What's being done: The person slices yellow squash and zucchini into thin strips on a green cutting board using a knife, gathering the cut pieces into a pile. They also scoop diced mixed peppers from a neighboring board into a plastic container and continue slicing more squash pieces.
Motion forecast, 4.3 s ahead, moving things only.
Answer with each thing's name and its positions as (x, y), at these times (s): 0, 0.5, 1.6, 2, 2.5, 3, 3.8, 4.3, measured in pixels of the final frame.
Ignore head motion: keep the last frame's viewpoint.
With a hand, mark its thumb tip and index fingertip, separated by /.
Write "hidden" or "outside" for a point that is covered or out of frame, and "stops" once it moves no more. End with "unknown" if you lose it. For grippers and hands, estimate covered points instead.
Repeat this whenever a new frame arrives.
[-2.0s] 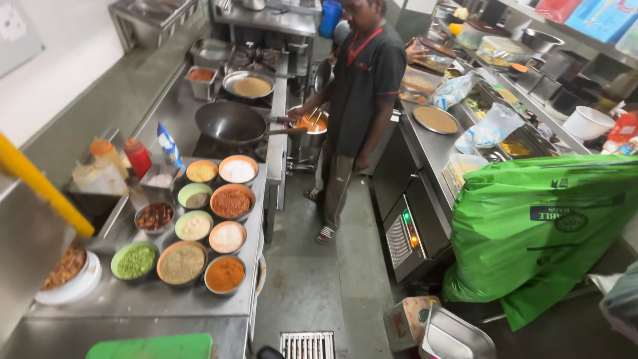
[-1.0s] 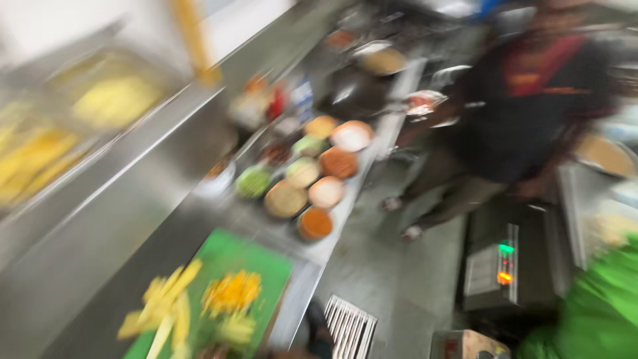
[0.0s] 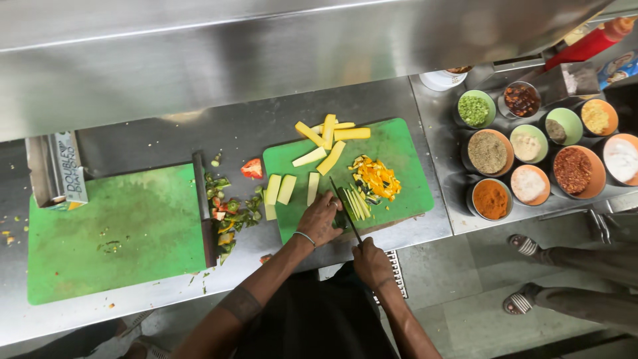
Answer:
green zucchini slab: (313, 186) (313, 186) (313, 186) (316, 192) (332, 212) (331, 211) hidden hidden
green zucchini slab: (287, 189) (287, 189) (287, 189) (287, 189) (287, 189) (287, 189) (312, 201) (330, 214)
left hand: (339, 231)/(338, 210) (340, 232)/(339, 209) (331, 215)/(330, 203) (324, 201)/(317, 199) (330, 224)/(331, 207) (331, 225)/(327, 210) (316, 204)/(307, 193) (326, 231)/(328, 209)
right hand: (354, 247)/(364, 249) (354, 244)/(370, 238) (357, 246)/(363, 250) (350, 257)/(358, 258) (352, 250)/(363, 250) (348, 256)/(364, 249) (344, 252)/(353, 253) (347, 249)/(358, 247)

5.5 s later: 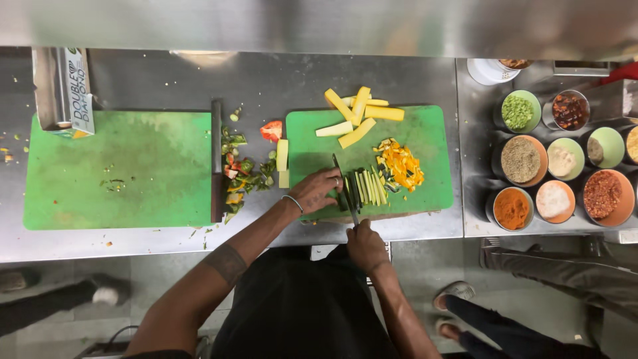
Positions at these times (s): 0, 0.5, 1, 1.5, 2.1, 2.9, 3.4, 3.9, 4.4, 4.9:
dark-bladed kitchen knife: (348, 194) (345, 189) (341, 206) (344, 201) (342, 202) (335, 200) (338, 196) (348, 202) (408, 193) (386, 170)
green zucchini slab: (282, 155) (282, 155) (275, 147) (325, 194) (336, 197) (332, 196) (335, 195) (336, 193) hidden hidden
bunch of thin zucchini strips: (370, 186) (370, 186) (370, 186) (370, 186) (370, 186) (370, 186) (370, 186) (370, 186) (371, 192) (351, 195)
left hand: (335, 206)/(337, 193) (334, 193)/(330, 182) (282, 154)/(271, 139) (332, 203)/(320, 182) (330, 208)/(334, 193) (326, 203)/(328, 194) (329, 204)/(334, 189) (332, 200)/(340, 190) (369, 190)/(385, 181) (333, 213)/(364, 180)
right hand: (350, 230)/(363, 229) (345, 226)/(353, 233) (344, 240)/(354, 242) (348, 237)/(356, 243) (346, 233)/(366, 227) (339, 235)/(355, 230) (341, 230)/(351, 229) (348, 234)/(360, 234) (380, 221)/(388, 227) (367, 205)/(375, 197)

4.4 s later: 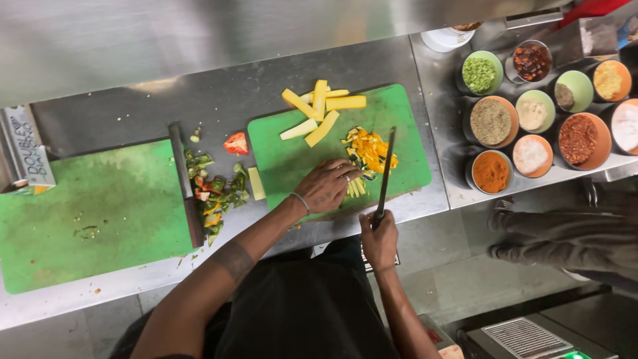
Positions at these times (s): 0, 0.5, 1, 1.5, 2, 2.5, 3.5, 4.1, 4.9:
dark-bladed kitchen knife: (385, 179) (359, 161) (352, 155) (338, 147) (347, 141) (333, 149) (332, 152) (327, 152) (334, 149)
bunch of thin zucchini strips: (351, 184) (333, 191) (327, 189) stops
left hand: (344, 186)/(358, 173) (315, 214)/(340, 175) (318, 208)/(330, 170) (324, 191)/(327, 173) (318, 181)/(327, 170) (323, 185)/(328, 169) (321, 208)/(330, 173) (319, 208)/(321, 185) (327, 182)/(327, 176)
right hand: (363, 213)/(372, 217) (346, 200)/(353, 190) (338, 199)/(348, 191) (328, 193)/(339, 176) (335, 185)/(342, 181) (331, 198)/(339, 172) (342, 193)/(337, 176) (336, 194)/(334, 170) (334, 188)/(344, 173)

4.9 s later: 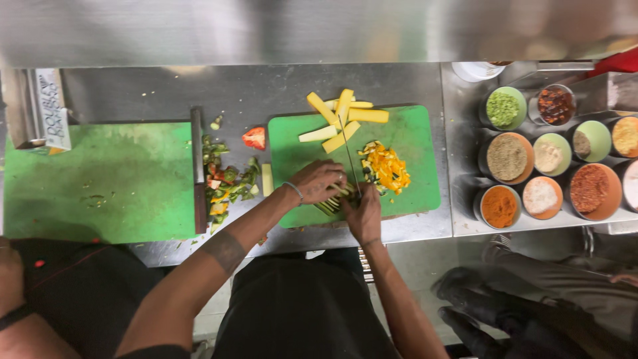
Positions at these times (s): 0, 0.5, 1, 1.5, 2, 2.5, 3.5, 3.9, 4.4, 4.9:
dark-bladed kitchen knife: (350, 162) (359, 163) (357, 169) (367, 146) (368, 146) (375, 179) (365, 192) (360, 195) stops
bunch of thin zucchini strips: (335, 197) (341, 195) (341, 190) (346, 186) (346, 185) (350, 189) (351, 192) (349, 192) (344, 190) (341, 189)
right hand: (343, 200)/(355, 187) (345, 201)/(361, 186) (348, 195)/(359, 180) (354, 185)/(364, 177) (360, 185)/(366, 176) (372, 203)/(384, 209) (370, 224)/(377, 226) (365, 226)/(373, 228) (361, 227)/(369, 231) (363, 231)/(371, 236)

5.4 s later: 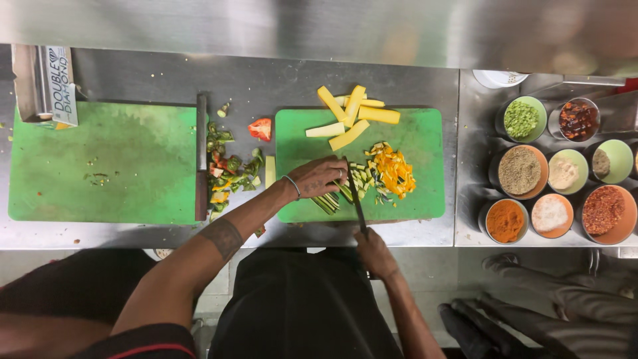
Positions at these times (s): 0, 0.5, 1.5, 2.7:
bunch of thin zucchini strips: (341, 192) (335, 192) (329, 193) (326, 195)

